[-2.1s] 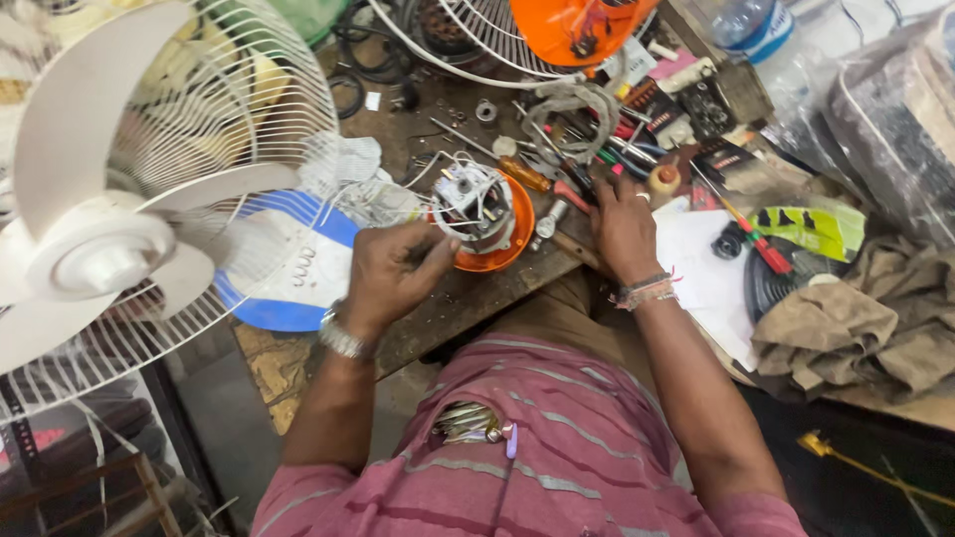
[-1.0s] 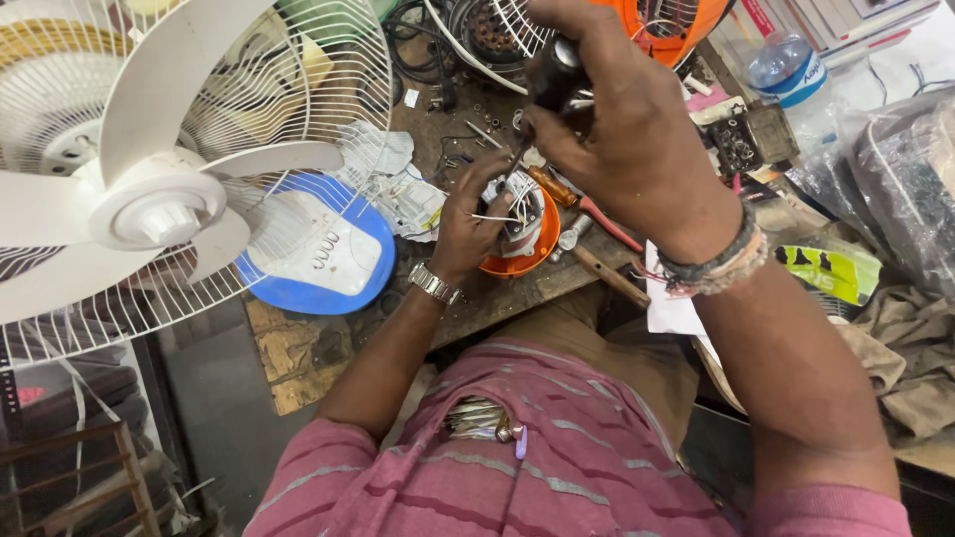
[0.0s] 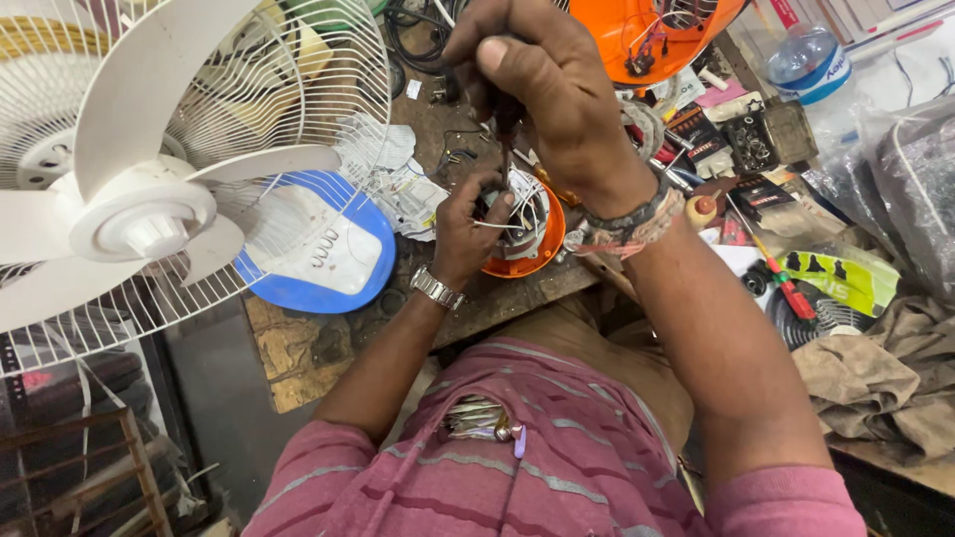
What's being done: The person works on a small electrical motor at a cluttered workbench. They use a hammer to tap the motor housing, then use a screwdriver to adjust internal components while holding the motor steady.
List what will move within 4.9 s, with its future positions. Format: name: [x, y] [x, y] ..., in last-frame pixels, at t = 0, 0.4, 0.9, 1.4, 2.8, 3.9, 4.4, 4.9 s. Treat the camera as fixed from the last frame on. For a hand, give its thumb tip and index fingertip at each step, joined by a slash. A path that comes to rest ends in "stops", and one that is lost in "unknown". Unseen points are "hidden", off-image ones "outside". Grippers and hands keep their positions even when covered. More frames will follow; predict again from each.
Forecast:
grey metal electric motor with white wires: [518, 213] [517, 214] [508, 210] [510, 211] [556, 193] [568, 202] [563, 200] [558, 196]
black-handled screwdriver: [507, 113] [493, 89] [692, 156] [628, 249] stops
left hand: [508, 198]/[501, 183] [508, 196]/[499, 181] [521, 308]/[517, 281] [537, 244]/[474, 176] [544, 204]/[524, 144] [561, 221]/[531, 150] [553, 214]/[530, 147] [542, 209]/[523, 139]
right hand: [490, 52]/[465, 71] [418, 69]/[442, 76] [671, 162]/[704, 143] [606, 252]/[615, 239] [609, 242]/[600, 205] [618, 247]/[599, 210] [612, 247]/[608, 204] [631, 233]/[624, 207]

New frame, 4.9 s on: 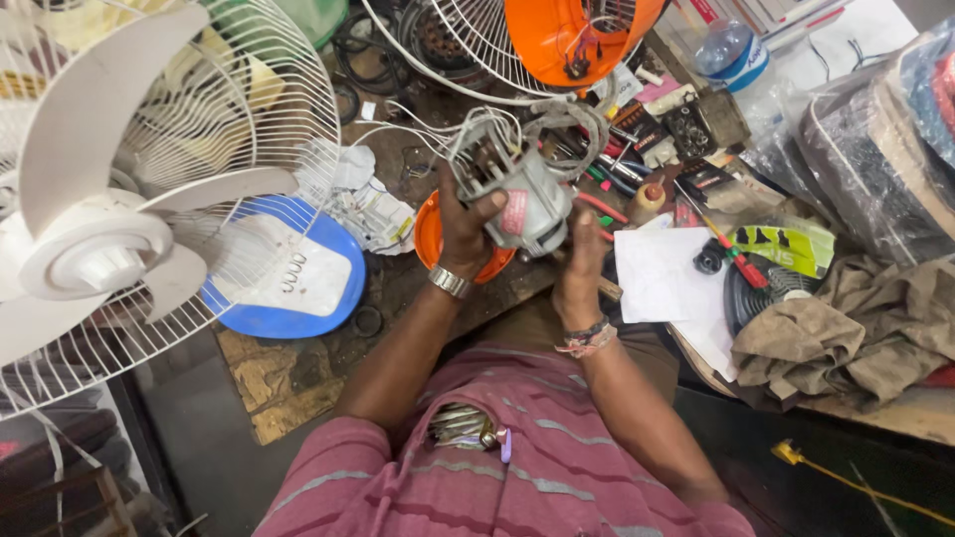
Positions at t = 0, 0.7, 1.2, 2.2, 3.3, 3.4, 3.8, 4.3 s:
grey metal electric motor with white wires: [512, 188] [475, 163] [484, 155] [484, 155] [473, 156] [477, 159] [466, 157] [462, 157]
small oil bottle with red nozzle: [646, 201] [648, 182] [599, 186] [580, 194] [577, 196] [584, 200] [680, 173] [647, 192]
left hand: [495, 200]/[472, 138] [461, 168]/[435, 126] [472, 169]/[440, 116] [471, 166]/[445, 109] [432, 143]/[459, 126] [433, 143]/[456, 126] [430, 142]/[451, 133] [430, 152]/[447, 134]
right hand: [585, 216]/[578, 194] [631, 203]/[671, 158] [577, 210]/[623, 149] [563, 216]/[603, 160] [559, 214]/[611, 168] [560, 211]/[614, 166] [681, 190]/[706, 186] [628, 203]/[659, 177]

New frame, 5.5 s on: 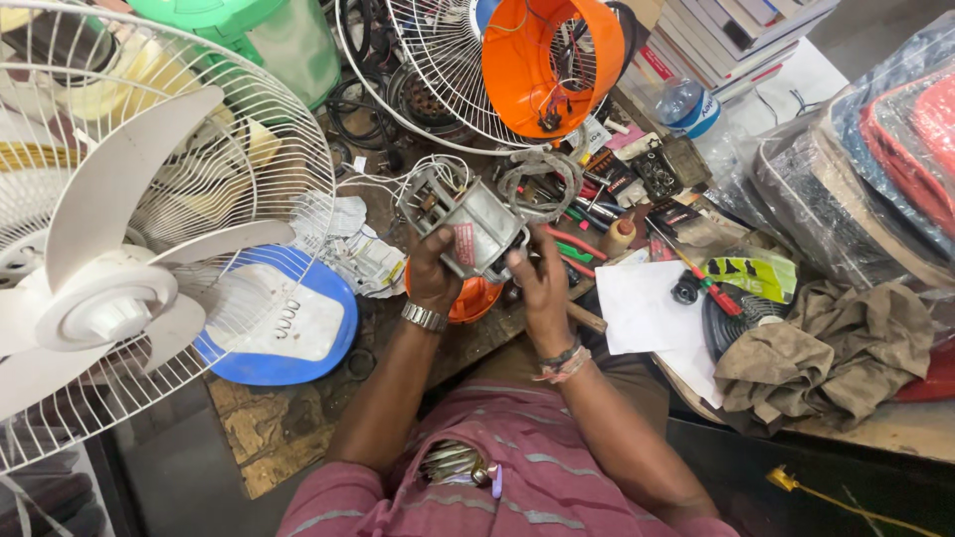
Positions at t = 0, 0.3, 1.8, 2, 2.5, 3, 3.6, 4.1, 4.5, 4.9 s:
grey metal electric motor with white wires: [467, 222] [470, 224] [475, 240] [477, 239] [478, 240] [479, 241] [481, 243] [483, 242] [483, 230] [483, 231]
left hand: [445, 231]/[437, 192] [449, 236]/[439, 197] [457, 247]/[441, 198] [457, 248]/[439, 199] [461, 251]/[441, 201] [463, 249]/[448, 202] [465, 251]/[445, 198] [468, 248]/[449, 196] [464, 240]/[449, 190] [467, 237]/[447, 184]
right hand: [511, 256]/[524, 240] [517, 251]/[524, 223] [522, 262]/[526, 238] [530, 259]/[513, 247] [531, 258]/[517, 245] [530, 264]/[526, 245] [532, 267]/[539, 239] [537, 260]/[527, 242] [533, 262]/[536, 234] [540, 252]/[522, 240]

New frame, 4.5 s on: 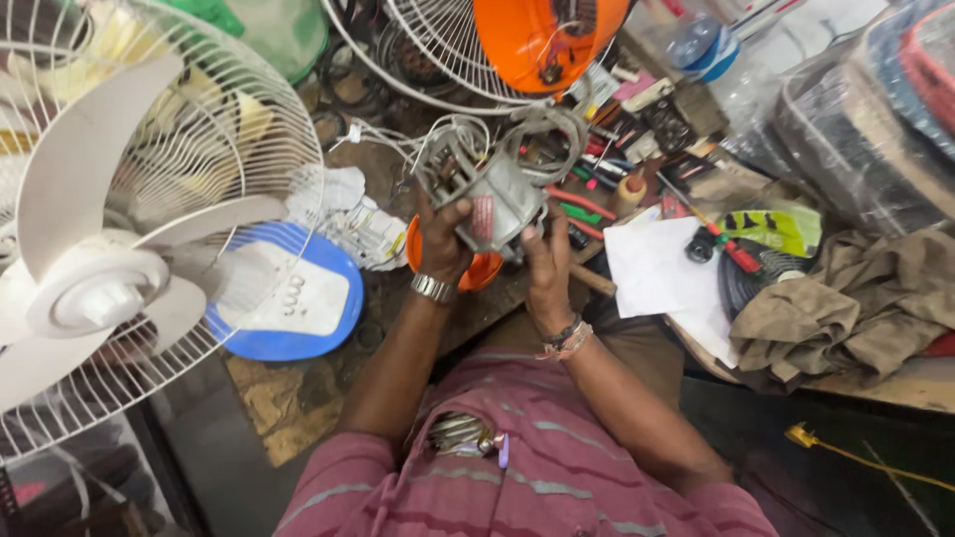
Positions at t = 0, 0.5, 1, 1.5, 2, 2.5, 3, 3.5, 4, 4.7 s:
grey metal electric motor with white wires: [482, 195] [482, 197] [488, 203] [489, 200] [489, 202] [488, 202] [488, 206] [487, 205] [487, 202] [439, 200]
left hand: [462, 207]/[444, 154] [465, 204]/[442, 147] [466, 212]/[447, 157] [464, 214]/[447, 159] [466, 216]/[446, 160] [464, 216]/[442, 160] [467, 220]/[447, 161] [465, 220]/[442, 161] [466, 219]/[443, 162] [466, 232]/[389, 167]
right hand: [536, 228]/[540, 197] [543, 217]/[524, 204] [545, 226]/[532, 207] [547, 226]/[529, 206] [547, 229]/[528, 212] [546, 236]/[537, 209] [545, 237]/[545, 211] [529, 242]/[554, 207] [540, 236]/[552, 205] [499, 253]/[515, 206]

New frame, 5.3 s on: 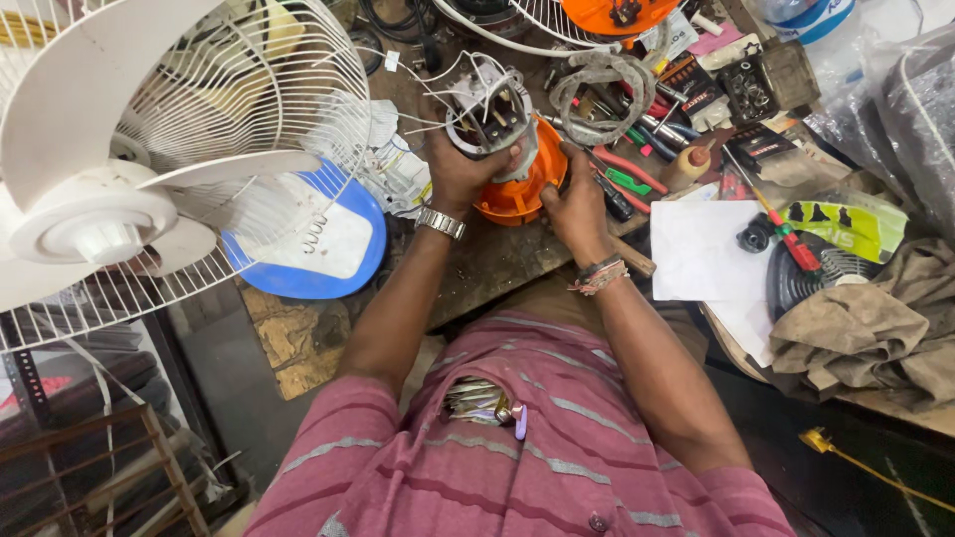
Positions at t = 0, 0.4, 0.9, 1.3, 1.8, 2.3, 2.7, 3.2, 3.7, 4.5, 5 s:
grey metal electric motor with white wires: [491, 119] [506, 102] [525, 167] [579, 136] [517, 127] [504, 154] stops
left hand: [519, 148]/[441, 80] [526, 150]/[435, 56] [548, 219]/[487, 68] [595, 191]/[546, 44] [532, 162]/[460, 61] [511, 199]/[468, 107] [448, 229]/[425, 220] [463, 290]/[452, 286] [462, 281]/[457, 274] [450, 237]/[443, 236] [446, 126]/[451, 124]
right hand: [546, 185]/[566, 138] [548, 193]/[564, 150] [536, 186]/[545, 149] [554, 192]/[554, 188] [558, 193]/[564, 160] [539, 217]/[544, 206] [473, 271]/[461, 263] [470, 275]/[465, 269] [555, 163]/[554, 169] [551, 149]/[556, 155] [550, 150]/[555, 157]

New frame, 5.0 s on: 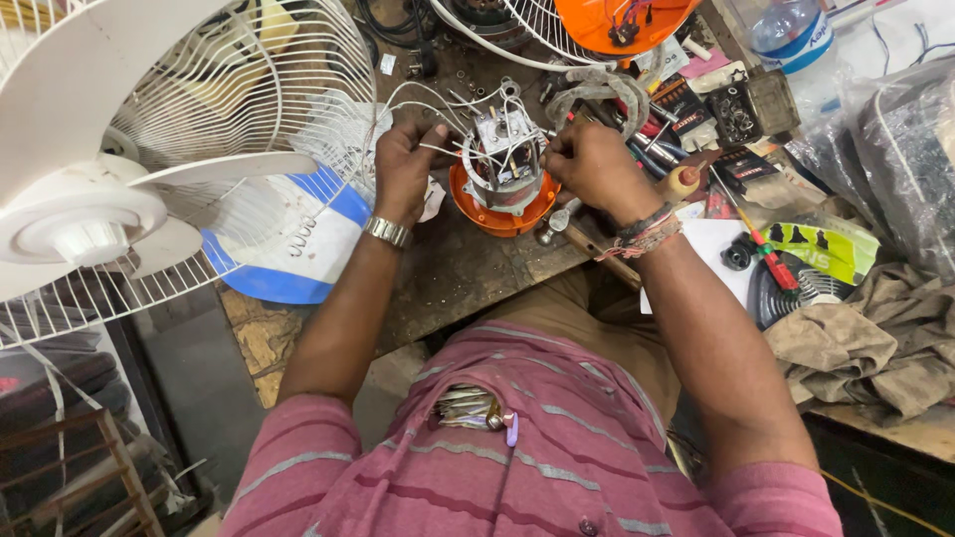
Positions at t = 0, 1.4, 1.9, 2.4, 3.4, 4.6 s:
left hand: [441, 131]/[446, 130] [475, 132]/[468, 131] [471, 135]/[461, 129] stops
right hand: [545, 160]/[550, 167] [549, 169]/[552, 168] [552, 171]/[551, 168] [552, 173]/[551, 161] [546, 177]/[543, 166] [554, 179]/[546, 149]

